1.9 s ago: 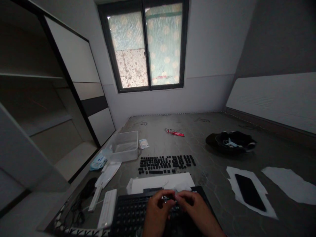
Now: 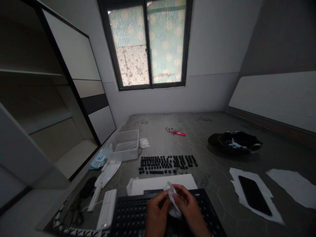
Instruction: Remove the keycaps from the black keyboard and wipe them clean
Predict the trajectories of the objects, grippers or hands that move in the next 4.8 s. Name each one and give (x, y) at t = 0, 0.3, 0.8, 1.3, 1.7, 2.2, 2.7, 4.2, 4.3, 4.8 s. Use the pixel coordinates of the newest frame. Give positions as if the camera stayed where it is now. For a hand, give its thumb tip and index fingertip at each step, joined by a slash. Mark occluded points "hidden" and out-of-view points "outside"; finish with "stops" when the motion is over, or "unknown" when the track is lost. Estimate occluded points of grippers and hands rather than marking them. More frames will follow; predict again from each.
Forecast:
white cleaning wipe: (173, 201) (177, 206) (177, 206) (179, 207) (181, 208) (178, 206) (181, 205) (179, 205) (179, 205) (180, 198)
left hand: (173, 196)/(175, 190) (173, 204)/(177, 192) (171, 199)/(175, 193) (172, 202)/(176, 192) (175, 204)/(179, 194) (170, 199)/(172, 189) (174, 204)/(178, 195) (172, 201)/(175, 196) (172, 202)/(175, 196) (170, 198)/(171, 194)
right hand: (173, 194)/(170, 187) (173, 198)/(171, 196) (176, 200)/(173, 190) (176, 195)/(174, 189) (176, 199)/(176, 190) (177, 199)/(175, 187) (175, 194)/(177, 190) (176, 197)/(180, 189) (175, 198)/(179, 190) (183, 187)/(181, 183)

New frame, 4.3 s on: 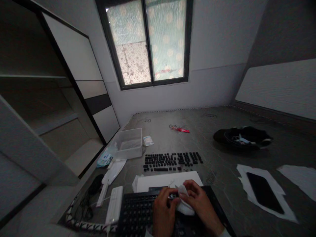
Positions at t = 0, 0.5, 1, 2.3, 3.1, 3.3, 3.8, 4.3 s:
white cleaning wipe: (184, 202) (185, 195) (179, 193) (177, 195) stops
right hand: (180, 195)/(184, 187) (187, 184)/(185, 180) (182, 190)/(176, 185) (178, 193)/(174, 185) (180, 190)/(176, 188) (180, 191)/(176, 188) (181, 190)/(179, 192) (181, 192)/(179, 192)

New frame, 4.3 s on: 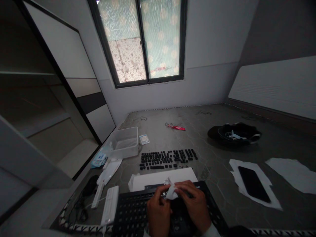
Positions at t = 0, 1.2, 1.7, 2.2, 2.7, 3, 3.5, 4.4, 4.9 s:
white cleaning wipe: (172, 192) (171, 192) (171, 192) (174, 192) (173, 192) (173, 190) (176, 192) (174, 193) (178, 194)
left hand: (168, 198)/(170, 189) (167, 197)/(171, 188) (168, 196)/(173, 188) (171, 194)/(172, 190) (170, 194)/(174, 190) (171, 194)/(173, 193) (170, 194)/(171, 188) (170, 198)/(172, 192) (173, 198)/(175, 193)

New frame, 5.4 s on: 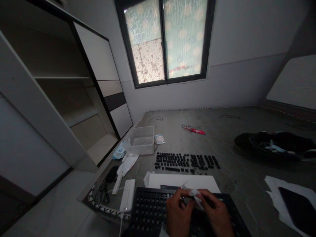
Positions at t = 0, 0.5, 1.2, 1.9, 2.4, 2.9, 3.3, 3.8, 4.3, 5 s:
long black keycap: hidden (190, 199) hidden hidden (186, 192) (187, 191) (187, 191) (188, 192) (187, 189) (193, 195)
white cleaning wipe: (196, 197) (195, 201) (195, 201) (190, 201) (190, 197) (192, 196) (193, 194) (196, 186) (194, 187) (190, 186)
left hand: (192, 200)/(193, 198) (191, 202)/(191, 204) (192, 197)/(196, 201) (184, 193)/(188, 196) (184, 196)/(186, 192) (189, 195)/(186, 189) (188, 194)/(185, 189) (187, 194)/(184, 193) (189, 192)/(184, 188) (196, 200)/(190, 196)
right hand: (196, 195)/(193, 192) (196, 197)/(191, 195) (194, 192)/(188, 193) (191, 196)/(187, 193) (191, 194)/(188, 191) (193, 193)/(188, 190) (192, 192)/(186, 189) (202, 187)/(200, 185) (198, 192)/(196, 187) (196, 191)/(193, 190)

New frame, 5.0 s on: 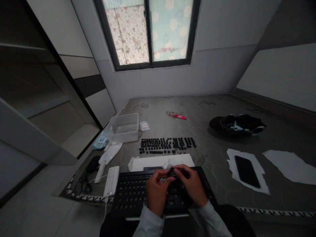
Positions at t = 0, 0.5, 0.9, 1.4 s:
long black keycap: (171, 172) (175, 175) (174, 176) (177, 176)
left hand: (173, 177)/(168, 173) (176, 182)/(175, 178) (178, 183)/(175, 172) (180, 185)/(178, 172)
right hand: (174, 169)/(172, 169) (175, 172)/(173, 170) (175, 173)/(172, 169) (181, 176)/(179, 170)

